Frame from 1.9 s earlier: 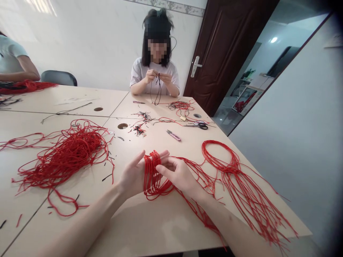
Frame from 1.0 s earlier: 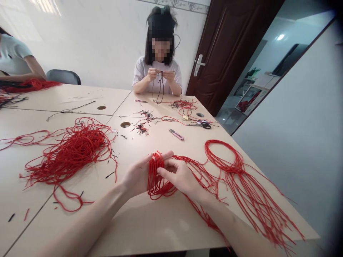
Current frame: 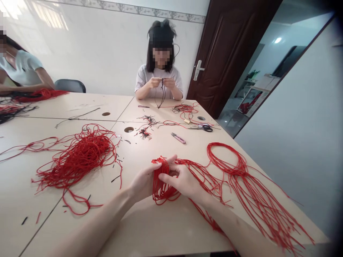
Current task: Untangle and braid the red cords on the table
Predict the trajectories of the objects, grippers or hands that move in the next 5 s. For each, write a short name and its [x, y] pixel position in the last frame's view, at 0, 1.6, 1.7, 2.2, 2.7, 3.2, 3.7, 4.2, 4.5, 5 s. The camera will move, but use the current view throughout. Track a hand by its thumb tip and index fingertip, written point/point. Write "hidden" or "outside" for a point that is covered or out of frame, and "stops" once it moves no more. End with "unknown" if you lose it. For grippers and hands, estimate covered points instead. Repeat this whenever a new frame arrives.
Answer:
bunch of knotted red cords: [167, 191] [155, 187] [167, 187] [179, 180] [171, 186] stops
left hand: [163, 164]/[175, 155] [158, 160]/[170, 157] [158, 161]/[171, 157] [170, 151]/[180, 144] [167, 157]/[181, 153] [168, 159]/[181, 154] stops
right hand: [159, 176]/[156, 174] [162, 164]/[154, 151] [170, 155]/[167, 155] [187, 147]/[183, 150] [169, 166]/[166, 169] [168, 168]/[166, 167] [167, 167]/[165, 167] [170, 165]/[166, 167] [171, 163]/[167, 164] [171, 162]/[168, 165]

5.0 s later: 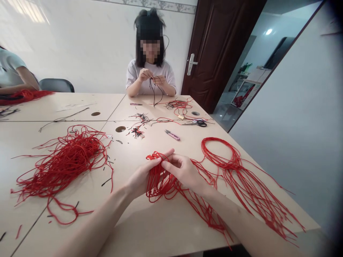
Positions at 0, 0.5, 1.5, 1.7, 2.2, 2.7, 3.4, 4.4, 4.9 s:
right hand: [162, 162]/[159, 164] [160, 167]/[158, 167] [164, 160]/[162, 167] [163, 163]/[161, 166] [161, 166]/[159, 169] [160, 168]/[160, 172] [160, 170]/[158, 172] [159, 170]/[157, 173] [158, 172]/[157, 173]

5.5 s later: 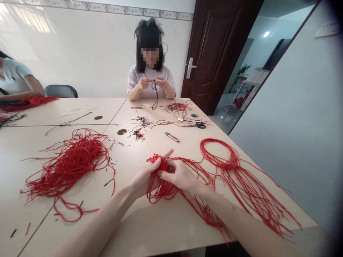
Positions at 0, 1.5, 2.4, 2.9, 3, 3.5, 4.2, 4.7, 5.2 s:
left hand: [163, 158]/[172, 149] [162, 157]/[171, 152] [163, 158]/[170, 152] [164, 159]/[171, 151] [163, 159]/[170, 150] [150, 149]/[168, 148] [145, 147]/[165, 143] stops
right hand: [159, 172]/[158, 173] [158, 165]/[155, 166] [160, 166]/[153, 166] [159, 166]/[154, 168] [158, 166]/[156, 171] [158, 166]/[164, 176] [164, 161]/[163, 165] [165, 158]/[164, 162] [165, 158]/[169, 160]

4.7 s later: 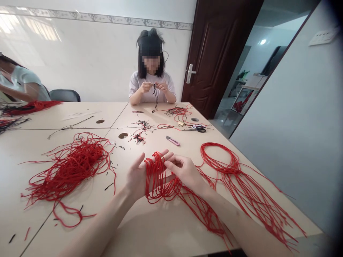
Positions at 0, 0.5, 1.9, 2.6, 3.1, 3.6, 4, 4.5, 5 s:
right hand: [166, 162]/[164, 166] [166, 162]/[169, 165] [150, 206]/[146, 167] [166, 175]/[167, 147] [165, 175]/[166, 149] [152, 205]/[148, 167] [158, 187]/[157, 156] [170, 160]/[166, 165] [165, 162]/[165, 170]

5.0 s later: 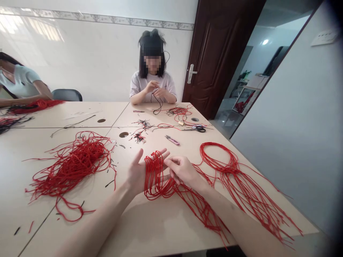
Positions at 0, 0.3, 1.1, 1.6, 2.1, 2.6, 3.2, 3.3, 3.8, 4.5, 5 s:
right hand: [164, 160]/[164, 168] [163, 163]/[164, 169] [164, 160]/[164, 165] [162, 164]/[164, 168] [163, 162]/[162, 166] [162, 165]/[164, 168] [162, 162]/[166, 166] [164, 160]/[168, 166] [170, 172]/[172, 176] [184, 207]/[185, 218] [159, 160]/[160, 163]

